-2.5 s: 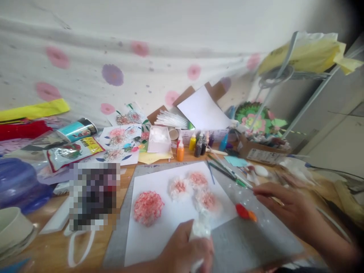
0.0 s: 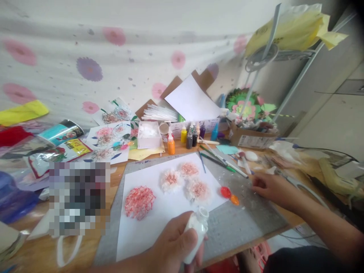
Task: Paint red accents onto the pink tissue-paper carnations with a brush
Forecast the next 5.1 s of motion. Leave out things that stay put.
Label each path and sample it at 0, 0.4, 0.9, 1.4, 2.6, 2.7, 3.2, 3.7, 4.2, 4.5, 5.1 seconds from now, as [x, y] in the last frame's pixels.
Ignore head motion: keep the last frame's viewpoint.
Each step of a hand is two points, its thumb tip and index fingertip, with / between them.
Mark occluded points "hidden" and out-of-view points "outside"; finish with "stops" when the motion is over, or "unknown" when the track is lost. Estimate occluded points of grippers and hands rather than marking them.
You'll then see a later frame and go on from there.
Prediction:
small white paint bottle: [195, 235] [224, 215] [232, 194] [237, 196] [240, 182] [242, 180] [241, 180] [242, 180] [252, 189] [255, 191] [257, 191]
left hand: [192, 227]/[205, 239] [233, 228]/[225, 212] [234, 202]/[235, 189] [243, 205]/[241, 189] [254, 187]/[240, 177] [254, 186]/[241, 179] [250, 185]/[239, 183] [252, 186]/[242, 181] [236, 175]/[234, 173] [231, 176]/[232, 176] [232, 178]/[233, 179]
right hand: [252, 187]/[256, 189] [265, 189]/[266, 191] [270, 186]/[262, 187] [265, 187]/[257, 189] [246, 197]/[244, 192] [248, 195]/[244, 190] [246, 193]/[244, 191] [247, 195]/[244, 191] [252, 200]/[251, 193] [254, 201]/[254, 196] [252, 199]/[250, 193]

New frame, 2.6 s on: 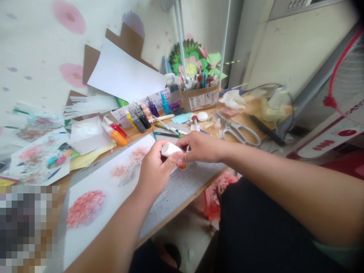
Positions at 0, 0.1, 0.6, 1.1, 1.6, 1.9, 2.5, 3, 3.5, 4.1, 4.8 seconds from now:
small white paint bottle: [172, 152] [173, 149] [175, 149] [175, 149] [188, 153] [192, 153] [194, 152] [194, 150] [193, 148] [194, 146] [185, 139]
left hand: [181, 152]/[175, 147] [181, 151]/[175, 148] [181, 151]/[176, 152] [181, 152]/[176, 150] [163, 148]/[164, 146] [161, 151]/[163, 150] [161, 153]/[163, 152] [161, 153]/[163, 154] [160, 154]/[163, 155] [163, 156]/[166, 155] [189, 146]/[186, 144]
right hand: [178, 164]/[180, 160] [178, 162]/[180, 157] [179, 160]/[182, 158] [179, 162]/[182, 157] [188, 163]/[189, 157] [191, 163]/[192, 158] [189, 162]/[190, 156] [189, 159]/[192, 153] [187, 158]/[191, 152] [188, 157]/[191, 149] [185, 150]/[189, 147]

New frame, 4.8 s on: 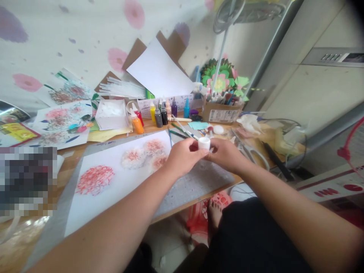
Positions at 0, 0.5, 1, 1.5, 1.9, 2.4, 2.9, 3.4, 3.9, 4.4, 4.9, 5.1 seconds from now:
small white paint bottle: [204, 145] [203, 145] [206, 145] [209, 153] [211, 154] [212, 154] [211, 154] [210, 155] [207, 156] [210, 152] stops
left hand: [207, 152]/[202, 150] [205, 149]/[199, 150] [205, 148]/[201, 148] [189, 140]/[191, 144] [186, 143]/[189, 144] [184, 143]/[188, 143] [185, 144]/[189, 143] [188, 156]/[191, 143] [195, 166]/[195, 147] [194, 167]/[194, 148] [195, 166]/[193, 152] [195, 166]/[192, 154]

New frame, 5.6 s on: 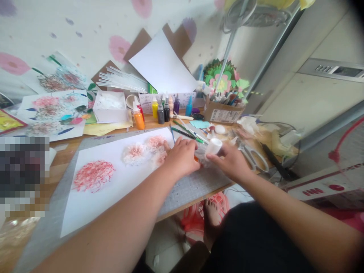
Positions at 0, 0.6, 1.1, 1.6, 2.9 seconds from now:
small white paint bottle: [213, 149] [211, 146] [210, 145] [209, 146] [205, 142]
left hand: [200, 163]/[197, 151] [207, 154]/[205, 150] [206, 154]/[204, 150] [206, 154]/[203, 150] [207, 154]/[204, 141]

